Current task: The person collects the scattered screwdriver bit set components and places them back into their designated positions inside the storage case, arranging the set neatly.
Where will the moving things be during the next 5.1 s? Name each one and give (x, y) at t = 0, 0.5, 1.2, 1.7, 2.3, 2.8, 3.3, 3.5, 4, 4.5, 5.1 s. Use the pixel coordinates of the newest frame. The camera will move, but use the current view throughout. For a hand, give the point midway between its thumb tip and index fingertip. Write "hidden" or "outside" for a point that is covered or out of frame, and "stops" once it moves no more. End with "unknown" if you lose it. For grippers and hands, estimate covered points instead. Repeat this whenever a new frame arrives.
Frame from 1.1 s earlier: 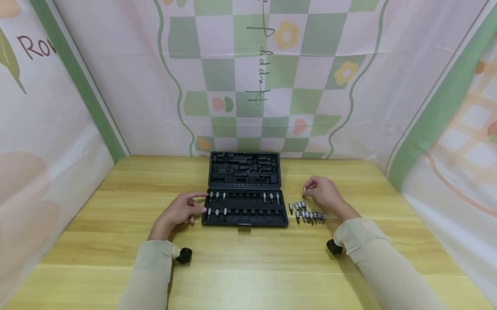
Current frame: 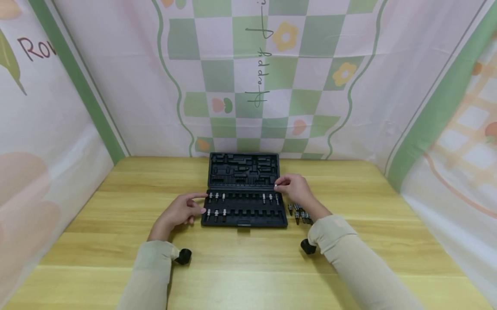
silver screwdriver bit socket: (275, 189) (263, 193) (257, 196) stops
silver screwdriver bit socket: (290, 209) (290, 209) (290, 209) (290, 209) (290, 209) (290, 209) (290, 209) (290, 209) (290, 205) (287, 199) (278, 192)
right hand: (285, 187) (273, 191) (267, 194) (268, 192) (278, 188) (291, 193) (298, 203) (298, 206) (300, 205) (296, 198) (288, 191)

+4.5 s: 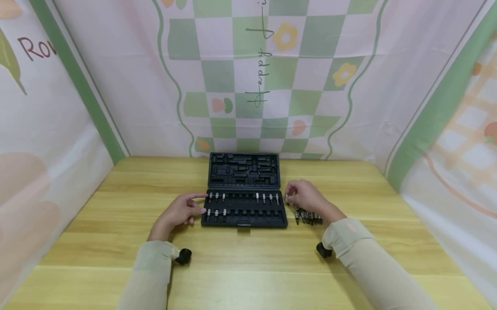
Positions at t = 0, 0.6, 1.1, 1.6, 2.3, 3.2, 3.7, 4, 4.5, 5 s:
silver screwdriver bit socket: (287, 199) (278, 192) (265, 194) (258, 193) (256, 193) (252, 194) stops
right hand: (296, 198) (288, 191) (274, 192) (268, 191) (266, 191) (261, 192) stops

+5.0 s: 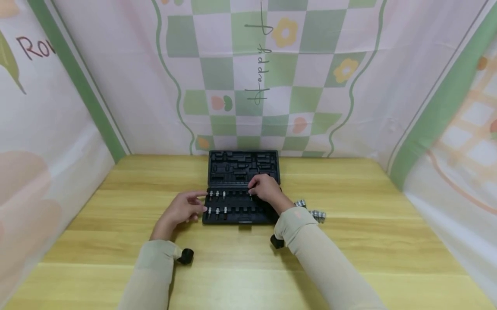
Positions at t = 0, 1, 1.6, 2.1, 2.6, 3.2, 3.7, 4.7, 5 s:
silver screwdriver bit socket: (303, 203) (303, 203) (303, 203) (303, 203) (303, 203) (303, 202) (303, 195) (290, 183) (283, 182)
right hand: (259, 189) (259, 190) (277, 185) (295, 191) (310, 199) (313, 201) (313, 196) (299, 181) (293, 180)

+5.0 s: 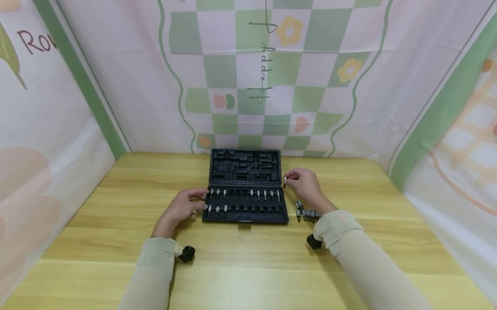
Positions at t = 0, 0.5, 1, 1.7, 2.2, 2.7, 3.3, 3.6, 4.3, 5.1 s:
silver screwdriver bit socket: (285, 182) (273, 183) (261, 185) (249, 190) (246, 192) stops
right hand: (295, 179) (282, 181) (271, 184) (258, 187) (256, 189) (254, 190) (254, 190) (255, 190) (255, 190) (268, 186)

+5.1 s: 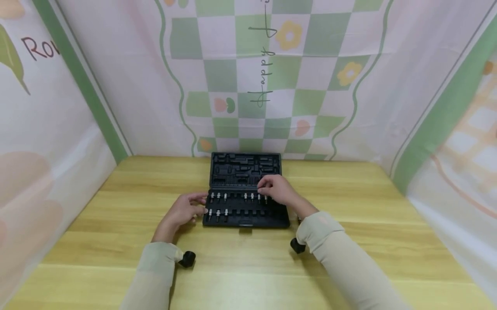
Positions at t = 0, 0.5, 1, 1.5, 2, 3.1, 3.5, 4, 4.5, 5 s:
silver screwdriver bit socket: (301, 207) (301, 207) (301, 207) (301, 207) (301, 207) (297, 195) (294, 189) (282, 186) (269, 188) (259, 191)
right hand: (268, 190) (289, 190) (301, 198) (312, 205) (312, 206) (307, 193) (303, 188) (292, 184) (280, 185) (269, 189)

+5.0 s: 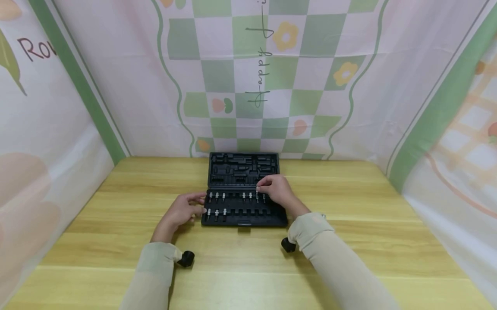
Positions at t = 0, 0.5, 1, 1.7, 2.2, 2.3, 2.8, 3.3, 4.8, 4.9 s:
silver screwdriver bit socket: (257, 190) (249, 192) (241, 195) (237, 196) stops
right hand: (267, 188) (259, 189) (251, 191) (247, 193) (249, 190) (250, 190) (258, 190) (272, 191) (306, 204) (306, 204)

